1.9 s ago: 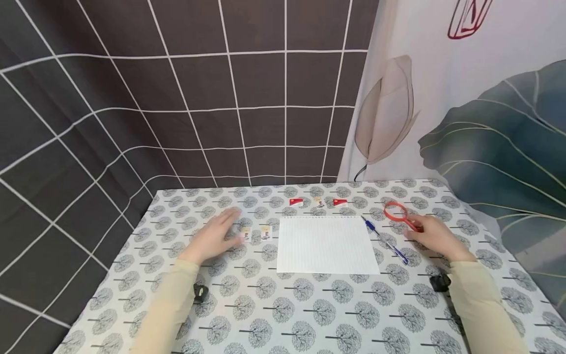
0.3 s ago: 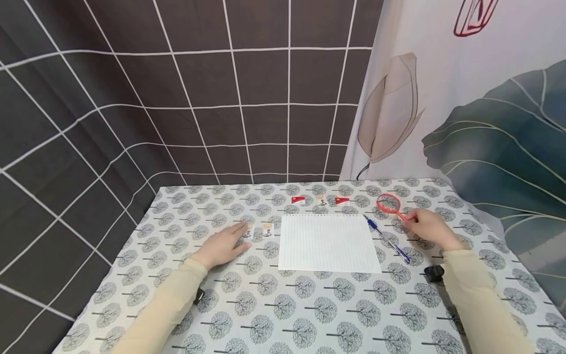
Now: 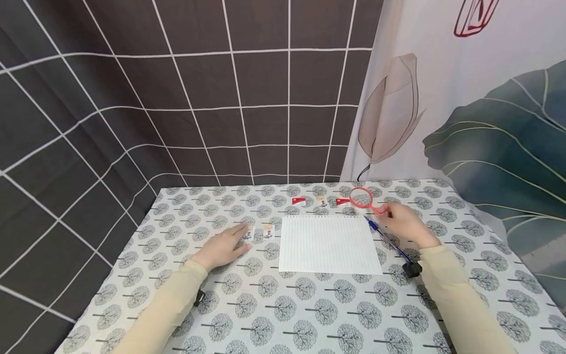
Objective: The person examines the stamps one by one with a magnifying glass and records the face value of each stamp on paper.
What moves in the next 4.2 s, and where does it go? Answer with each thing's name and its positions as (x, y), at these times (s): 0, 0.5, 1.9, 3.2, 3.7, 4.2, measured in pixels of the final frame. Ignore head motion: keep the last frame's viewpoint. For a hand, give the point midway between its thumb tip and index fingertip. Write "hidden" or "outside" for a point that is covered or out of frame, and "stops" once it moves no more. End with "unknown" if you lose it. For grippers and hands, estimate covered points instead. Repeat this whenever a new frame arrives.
red magnifying glass: (367, 202) (324, 199) (259, 226) (259, 240) stops
right hand: (383, 218) (342, 214) (278, 236) (277, 247) stops

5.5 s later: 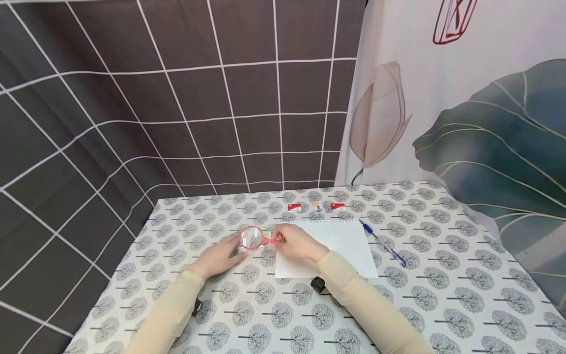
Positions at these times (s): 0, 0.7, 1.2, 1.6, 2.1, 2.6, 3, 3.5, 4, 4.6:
red magnifying glass: (258, 239) (285, 221) (314, 209) (337, 204) (367, 203) (393, 207) (402, 211) (412, 217) stops
right hand: (278, 245) (303, 229) (332, 219) (356, 215) (386, 216) (410, 223) (420, 228) (429, 235) stops

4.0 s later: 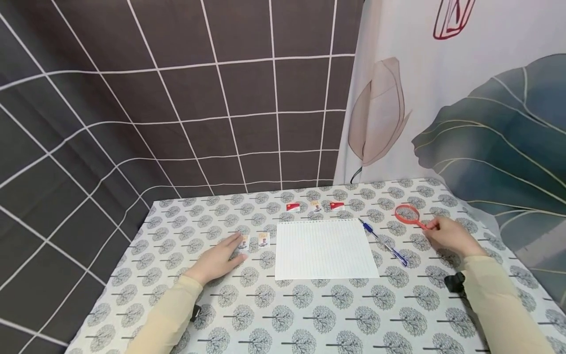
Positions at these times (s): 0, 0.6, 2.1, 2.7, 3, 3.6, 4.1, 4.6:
left hand: (246, 247) (246, 247) (250, 247) (270, 252) (282, 259) (286, 266) (288, 265) (291, 263)
right hand: (431, 235) (431, 236) (406, 218) (387, 226) (380, 230) (379, 235) (378, 236) (375, 232)

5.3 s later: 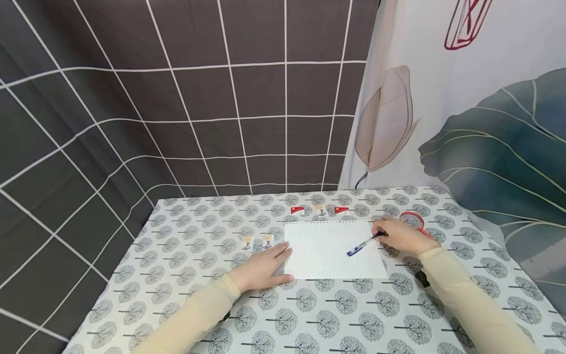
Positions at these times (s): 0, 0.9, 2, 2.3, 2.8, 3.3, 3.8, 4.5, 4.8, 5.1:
blue ballpoint pen: (365, 243) (362, 233) (360, 229) (358, 222) (354, 217) (352, 208) (355, 204) (349, 204) (339, 205) (329, 209)
right hand: (380, 239) (385, 238) (383, 242) (380, 238) (373, 235) (366, 229) (360, 227) (335, 218) (324, 217) (315, 218)

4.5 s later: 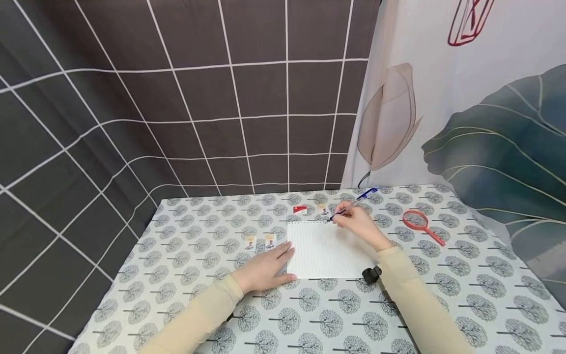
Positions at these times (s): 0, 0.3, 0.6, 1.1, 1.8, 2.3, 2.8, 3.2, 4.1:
blue ballpoint pen: (352, 204) (342, 204) (332, 209) (323, 212) (316, 213) (312, 213) stops
right hand: (338, 218) (327, 216) (318, 218) (312, 220) (305, 223) stops

